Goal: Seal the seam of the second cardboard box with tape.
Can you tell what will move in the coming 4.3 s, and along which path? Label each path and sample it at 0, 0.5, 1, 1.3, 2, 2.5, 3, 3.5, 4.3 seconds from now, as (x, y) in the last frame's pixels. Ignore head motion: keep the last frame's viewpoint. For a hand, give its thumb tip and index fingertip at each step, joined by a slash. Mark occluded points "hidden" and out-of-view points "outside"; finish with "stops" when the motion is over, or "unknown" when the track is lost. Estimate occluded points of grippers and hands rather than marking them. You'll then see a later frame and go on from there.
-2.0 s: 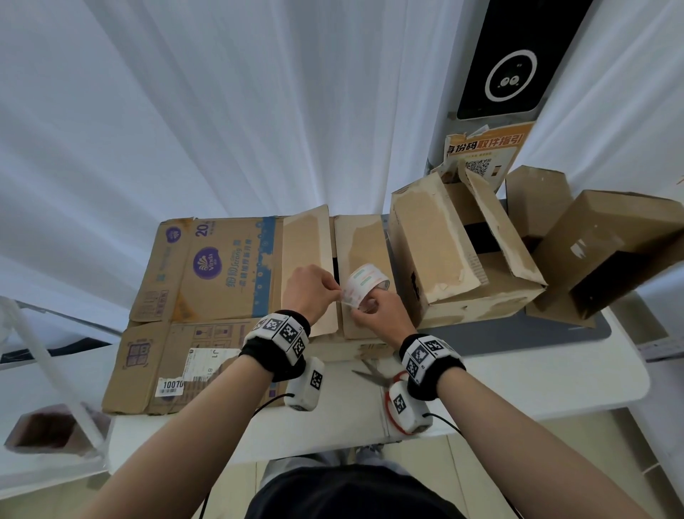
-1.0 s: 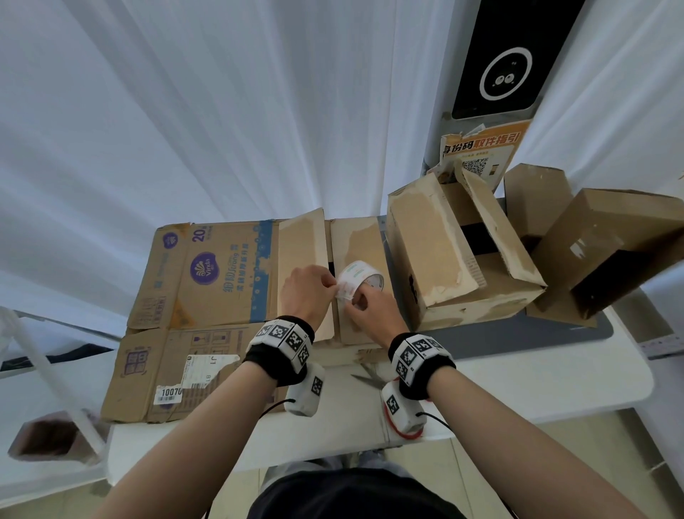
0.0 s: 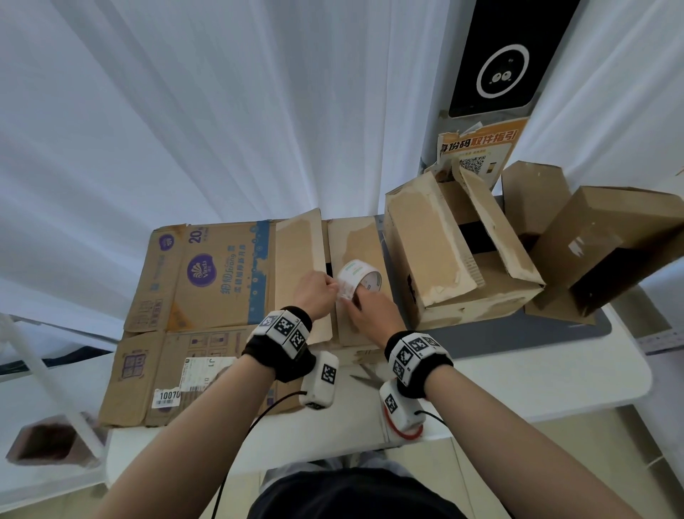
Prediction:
roll of clear tape: (358, 279) (358, 278) (350, 277) (336, 254) (333, 270) (334, 262) (329, 243) (327, 228) (330, 226)
small plain cardboard box: (329, 280) (329, 280) (329, 280) (329, 280) (331, 281) (332, 280) (333, 284) (335, 288) (336, 295)
left hand: (330, 287)/(336, 295) (340, 279)/(341, 281) (329, 261)/(333, 265) (325, 232)/(320, 221) (326, 234)/(324, 233) (326, 219)/(322, 219) (320, 208)/(316, 206) (324, 213)/(320, 211) (322, 219)/(320, 220)
right hand: (341, 294)/(351, 301) (345, 291)/(352, 299) (344, 279)/(354, 300) (331, 255)/(336, 271) (333, 261)/(328, 278) (336, 248)/(332, 273) (329, 243)/(323, 251) (323, 224)/(319, 236) (326, 222)/(323, 232)

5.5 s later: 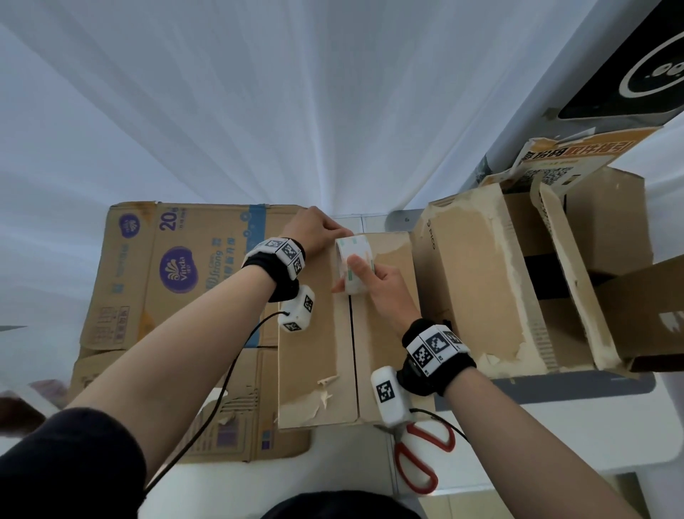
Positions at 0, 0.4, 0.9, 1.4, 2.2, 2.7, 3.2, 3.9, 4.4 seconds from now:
roll of clear tape: (354, 263) (352, 275) (358, 324) (358, 325) (361, 325) (359, 328) (360, 326) (358, 327) (360, 321)
left hand: (351, 232)/(348, 235) (353, 229)/(347, 235) (353, 228)/(346, 232) (333, 248)/(358, 230) (339, 277)/(359, 243) (332, 288)/(357, 261) (334, 297)/(360, 267) (343, 301)/(358, 273) (344, 314)/(360, 270)
right hand: (354, 256)/(339, 283) (349, 277)/(335, 288) (362, 293)/(344, 321) (351, 306)/(336, 322) (352, 312)/(340, 321) (350, 319)/(341, 327) (348, 317)/(343, 319) (354, 329)/(348, 322) (350, 341)/(353, 322)

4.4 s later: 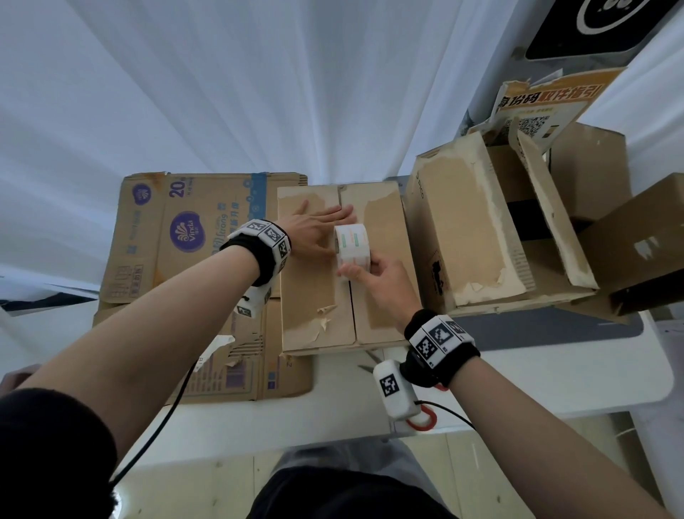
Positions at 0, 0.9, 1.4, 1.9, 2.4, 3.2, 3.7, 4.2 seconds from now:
roll of clear tape: (353, 249) (355, 281) (355, 274) (354, 267) (353, 274) (351, 300) (355, 294) (353, 293)
left hand: (340, 255)/(355, 216) (338, 261)/(358, 226) (339, 272)/(355, 234) (338, 267)/(354, 241) (340, 283)/(352, 230) (338, 289)/(356, 237) (347, 300)/(358, 256) (345, 302)/(354, 256)
right hand: (343, 265)/(347, 254) (349, 267)/(345, 273) (351, 271)/(342, 272) (352, 258)/(343, 259) (353, 273)/(345, 270) (346, 292)/(338, 288) (352, 282)/(343, 275) (352, 288)/(342, 282)

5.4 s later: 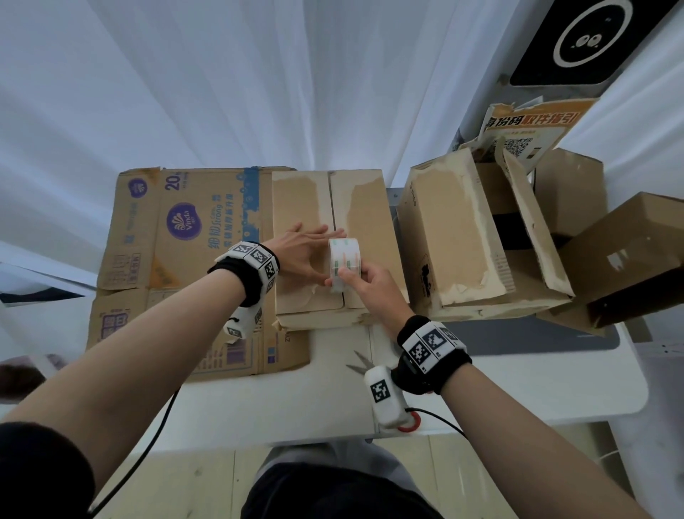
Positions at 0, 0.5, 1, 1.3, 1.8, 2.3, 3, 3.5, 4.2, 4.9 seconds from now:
roll of clear tape: (345, 264) (348, 284) (346, 281) (345, 280) (344, 279) (342, 276) (343, 271) (344, 280) (346, 258) (348, 275)
small plain cardboard box: (337, 246) (337, 247) (338, 245) (337, 245) (337, 244) (334, 241) (335, 237) (337, 241) (337, 222) (337, 224)
left hand: (335, 284)/(346, 231) (329, 278)/(346, 236) (339, 283)/(347, 245) (334, 297)/(344, 242) (322, 318)/(342, 249) (319, 311)/(340, 248) (320, 303)/(344, 250) (325, 308)/(345, 249) (334, 283)/(344, 241) (337, 291)/(345, 234)
right hand: (343, 266)/(336, 266) (349, 274)/(341, 276) (342, 275)/(335, 269) (341, 272)/(334, 269) (341, 271)/(332, 270) (334, 291)/(327, 287) (337, 280)/(332, 277) (335, 286)/(329, 287) (344, 268)/(338, 266) (346, 273)/(338, 280)

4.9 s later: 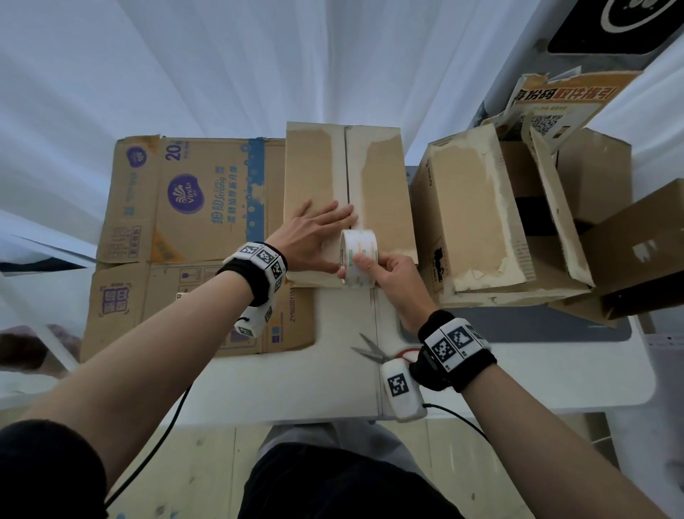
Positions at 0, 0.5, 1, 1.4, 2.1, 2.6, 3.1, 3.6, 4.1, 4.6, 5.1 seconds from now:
roll of clear tape: (359, 257) (358, 249) (358, 273) (358, 269) (355, 263) (356, 280) stops
small plain cardboard box: (348, 202) (348, 197) (349, 198) (351, 196) (351, 187) (351, 190) stops
red-handled scissors: (386, 358) (386, 358) (386, 358) (386, 358) (386, 358) (386, 358) (386, 358) (386, 358) (389, 362) (389, 362) (402, 341)
left hand: (346, 273)/(356, 214) (345, 261)/(357, 221) (342, 262)/(357, 220) (344, 258)/(358, 228) (343, 246)/(359, 225) (338, 246)/(359, 226) (314, 258)/(361, 228) (349, 290)/(364, 228) stops
right hand: (357, 254)/(348, 262) (356, 255)/(349, 248) (356, 270)/(347, 266) (356, 269)/(349, 260) (356, 266)/(350, 253) (357, 278)/(349, 268) (350, 292)/(342, 281) (353, 299)/(355, 290) (396, 363)/(400, 359) (397, 382)/(413, 350) (389, 356)/(408, 342)

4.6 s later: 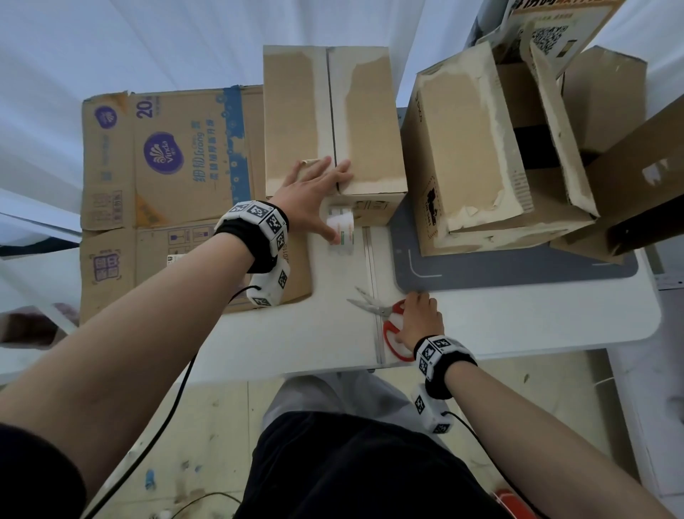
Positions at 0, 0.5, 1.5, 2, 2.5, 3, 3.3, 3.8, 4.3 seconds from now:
roll of clear tape: (341, 230) (342, 230) (337, 231) (326, 240) (323, 244) stops
small plain cardboard box: (333, 134) (332, 134) (318, 144) stops
red-handled scissors: (386, 312) (395, 287) (395, 217) (380, 214) (382, 225) (365, 218) (357, 216) (352, 216) (347, 222)
left hand: (338, 241)/(350, 172) (340, 240)/(347, 170) (338, 224)/(342, 235) (330, 231)/(331, 246) (326, 233)/(329, 247) (327, 233)/(331, 244) (326, 234)/(330, 244) stops
right hand: (395, 332)/(410, 301) (384, 304)/(403, 291) (406, 230)/(400, 230) (404, 226)/(407, 230) (407, 236)/(408, 241) (386, 227)/(394, 226) (380, 227)/(384, 227) (376, 228)/(380, 221) (369, 235)/(378, 234)

